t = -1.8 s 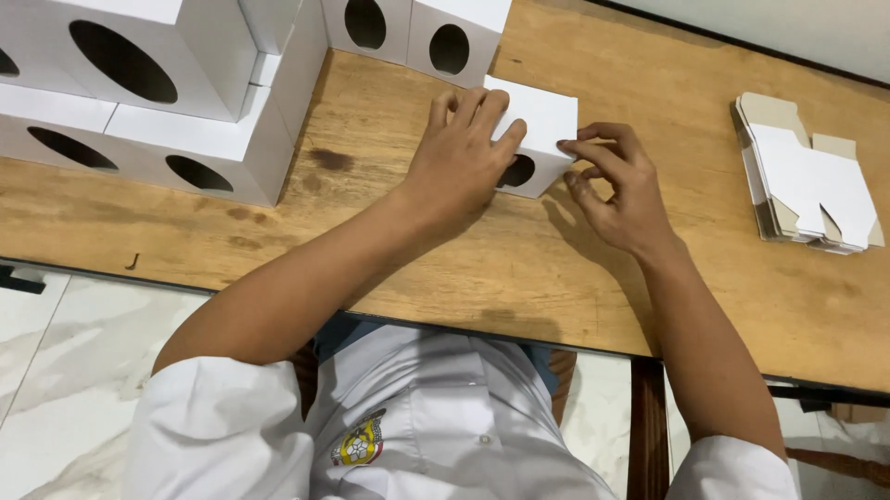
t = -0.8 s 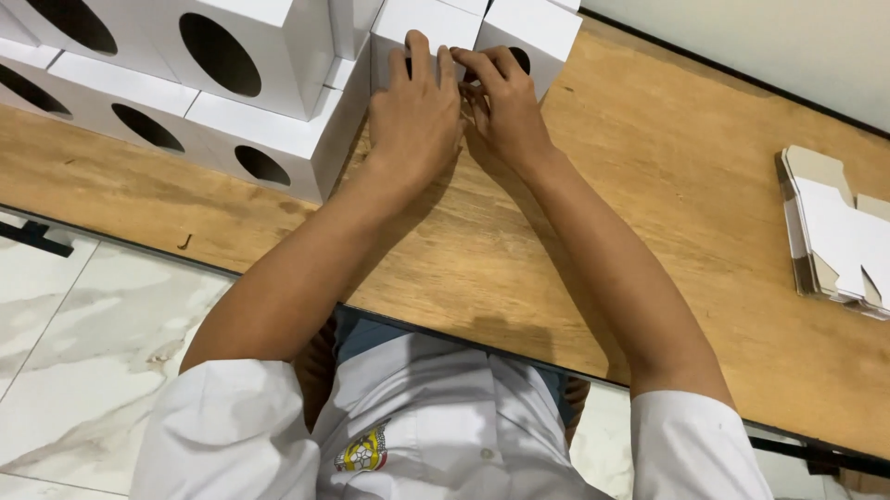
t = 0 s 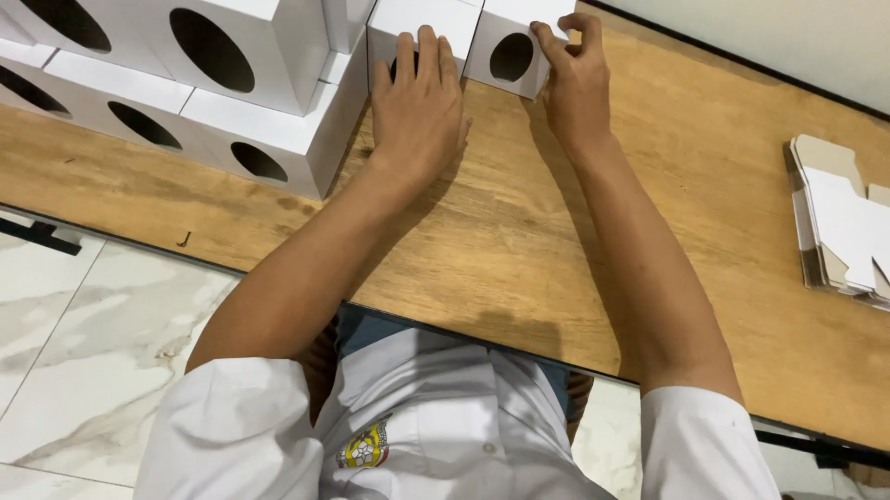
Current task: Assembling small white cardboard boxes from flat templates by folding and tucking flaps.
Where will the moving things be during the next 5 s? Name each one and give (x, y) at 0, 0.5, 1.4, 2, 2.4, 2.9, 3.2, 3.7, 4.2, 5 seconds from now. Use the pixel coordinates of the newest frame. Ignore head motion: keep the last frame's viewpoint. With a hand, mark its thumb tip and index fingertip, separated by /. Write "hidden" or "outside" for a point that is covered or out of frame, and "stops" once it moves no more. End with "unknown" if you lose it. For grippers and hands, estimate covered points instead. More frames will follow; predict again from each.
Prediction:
white cardboard box with oval window: (848, 226) (848, 226) (885, 162) (613, 176) (626, 175) (659, 153) (665, 142) (660, 135) (660, 139) (646, 149)
left hand: (468, 119)/(441, 38) (610, 219)/(636, 186) (786, 168)/(719, 99) (597, 106)/(664, 181) (613, 113)/(670, 152) (610, 250)/(661, 124) (615, 158)/(644, 151) (633, 206)/(632, 91) (625, 187)/(630, 120) (611, 182)/(609, 128)
right hand: (561, 60)/(536, 24) (654, 135)/(660, 110) outside (595, 226)/(608, 174) (605, 256)/(610, 177) (648, 212)/(665, 189) (640, 194)/(661, 174) (658, 179)/(665, 209) (619, 194)/(608, 180) (676, 194)/(804, 162)

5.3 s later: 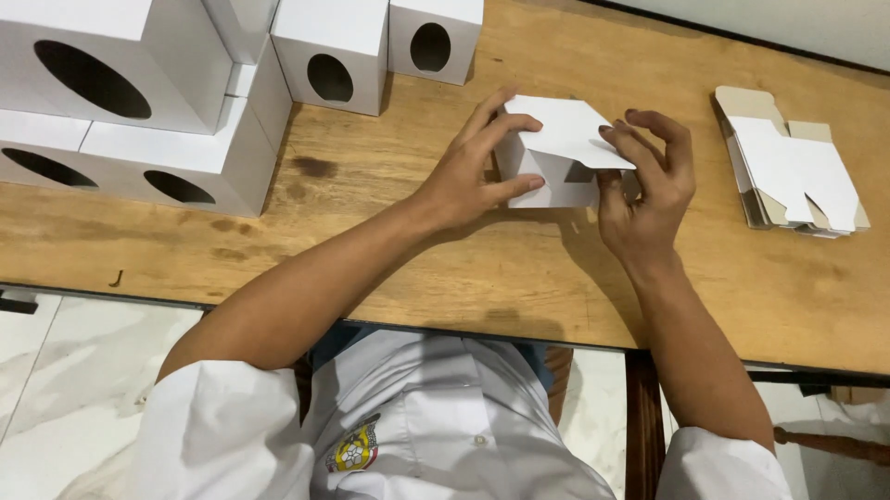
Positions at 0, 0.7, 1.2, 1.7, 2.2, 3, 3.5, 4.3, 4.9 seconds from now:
white cardboard box with oval window: (560, 150) (525, 158) (554, 167) (584, 132) (563, 121) (553, 107) (559, 121) (558, 120) (546, 153)
left hand: (540, 182)/(538, 137) (490, 147)/(500, 115) (551, 191)/(544, 135) (535, 152)/(508, 106) (538, 172)/(523, 108) (533, 174)/(538, 123) (533, 179)/(548, 123) (536, 157)/(504, 158) (538, 179)/(510, 166)
right hand: (617, 161)/(607, 131) (563, 211)/(530, 216) (586, 159)/(669, 148) (623, 154)/(655, 106) (577, 174)/(593, 146) (574, 168)/(614, 147) (563, 190)/(610, 112) (553, 187)/(564, 154) (549, 188)/(550, 171)

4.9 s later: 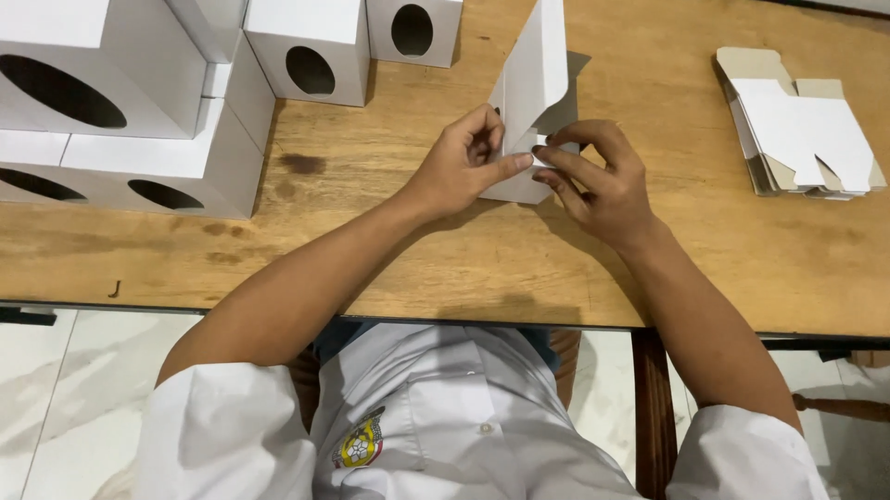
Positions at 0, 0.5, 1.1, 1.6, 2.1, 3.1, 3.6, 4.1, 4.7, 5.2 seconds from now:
white cardboard box with oval window: (533, 132) (529, 129) (529, 170) (533, 167) (528, 164) (519, 150) (510, 127) (411, 57) (409, 48) (409, 48)
left hand: (527, 160)/(497, 148) (527, 159)/(500, 147) (486, 126)/(507, 102) (512, 186)/(524, 139) (517, 221)/(524, 113) (517, 183)/(521, 133) (504, 151)/(505, 122) (423, 151)/(442, 60) (497, 144)/(501, 99) (670, 245)/(691, 205)
right hand: (538, 168)/(538, 151) (542, 157)/(543, 139) (593, 153)/(559, 156) (591, 217)/(560, 166) (551, 176)/(549, 158) (555, 171)/(547, 170) (541, 171)/(551, 129) (458, 99)/(454, 58) (560, 95)/(564, 70) (753, 150)/(753, 167)

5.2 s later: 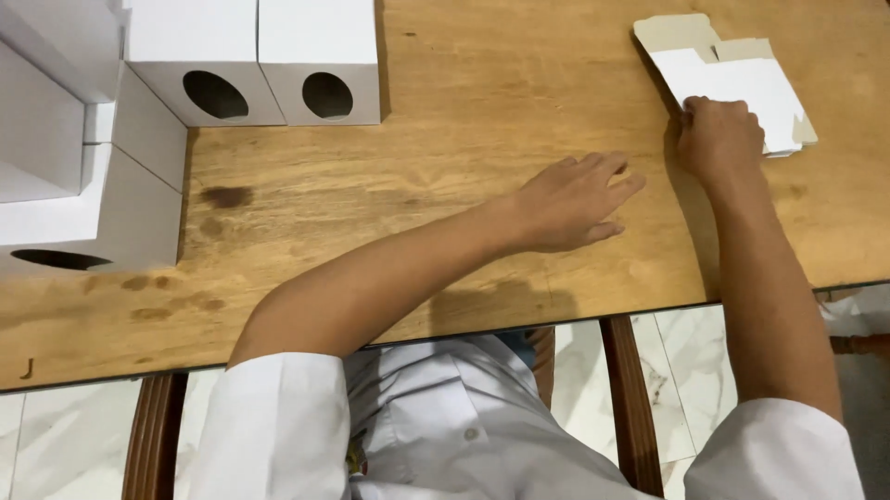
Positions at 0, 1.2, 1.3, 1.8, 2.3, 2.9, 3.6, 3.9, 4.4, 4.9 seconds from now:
white cardboard box with oval window: (730, 92) (385, 120) (388, 115) (442, 102) (505, 67) (469, 85) (454, 99) (429, 86) (472, 135) (432, 158)
left hand: (620, 229)/(635, 185) (385, 100)/(400, 47) (372, 93)/(379, 51) (464, 200)/(452, 68) (463, 193)/(421, 52) (460, 179)/(453, 98) (451, 143)/(411, 79) (434, 127)/(390, 58) (473, 172)/(457, 100) (436, 145)/(429, 93)
right hand: (691, 118)/(693, 135) (468, 205)/(471, 77) (469, 213)/(454, 122) (483, 168)/(503, 120) (519, 105)/(527, 85) (509, 114)/(488, 121) (473, 140)/(450, 128) (508, 136)/(553, 73) (563, 138)/(542, 113) (495, 209)/(480, 170)

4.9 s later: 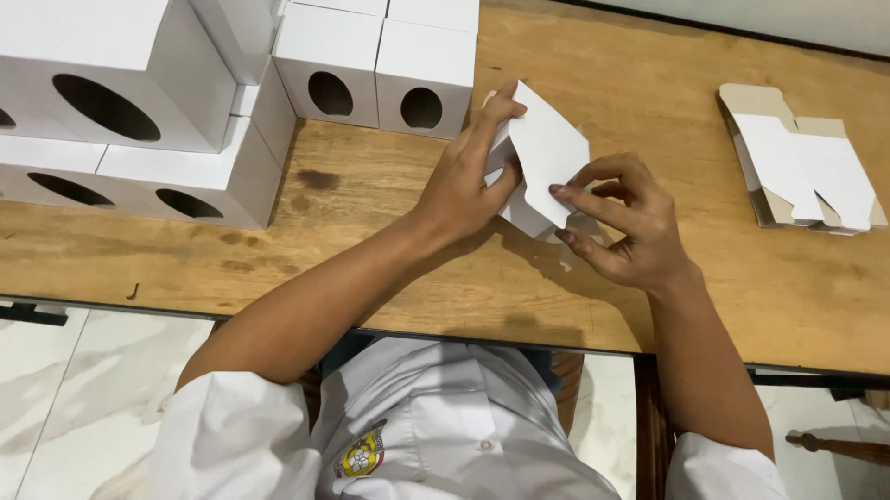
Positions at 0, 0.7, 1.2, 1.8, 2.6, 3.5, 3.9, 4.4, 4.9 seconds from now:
white cardboard box with oval window: (540, 160) (548, 171) (548, 176) (586, 142) (571, 135) (577, 115) (570, 118) (570, 126) (550, 129)
left hand: (518, 162)/(523, 115) (527, 160)/(525, 119) (547, 163)/(521, 124) (554, 191)/(552, 128) (544, 180)/(519, 101) (543, 180)/(531, 135) (538, 177)/(531, 137) (542, 193)/(533, 144) (535, 206)/(515, 194)
right hand: (565, 225)/(558, 188) (565, 213)/(569, 164) (574, 193)/(582, 172) (634, 151)/(636, 109) (560, 231)/(625, 132) (595, 174)/(633, 166) (585, 173)/(611, 160) (567, 178)/(626, 135) (579, 178)/(598, 142)

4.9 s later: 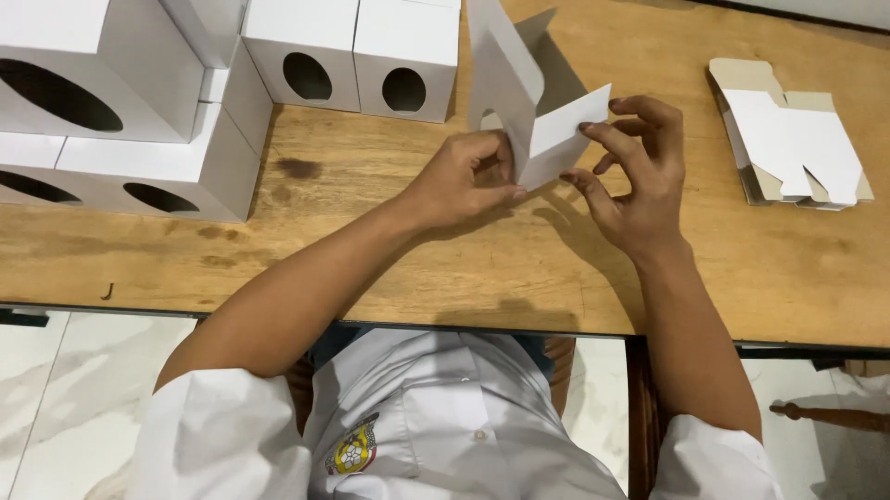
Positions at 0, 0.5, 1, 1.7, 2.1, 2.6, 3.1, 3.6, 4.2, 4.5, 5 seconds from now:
white cardboard box with oval window: (535, 111) (524, 139) (532, 143) (518, 200) (548, 156) (536, 137) (533, 137) (536, 136) (540, 154) (540, 155) (546, 175)
left hand: (522, 192)/(501, 180) (529, 187)/(502, 176) (531, 179)/(503, 173) (504, 129)/(507, 123) (500, 126)/(492, 120) (519, 162)/(539, 142) (536, 179)/(528, 175) (536, 177)/(530, 163) (531, 178)/(526, 134) stops
right hand: (566, 162)/(585, 125) (550, 164)/(538, 166) (546, 166)/(539, 173) (570, 185)/(575, 163) (595, 140)/(613, 133) (568, 166)/(570, 159) (563, 155)/(561, 164) (583, 144)/(592, 142) (589, 144)/(640, 84) (582, 148)/(643, 83) (598, 146)/(608, 122)

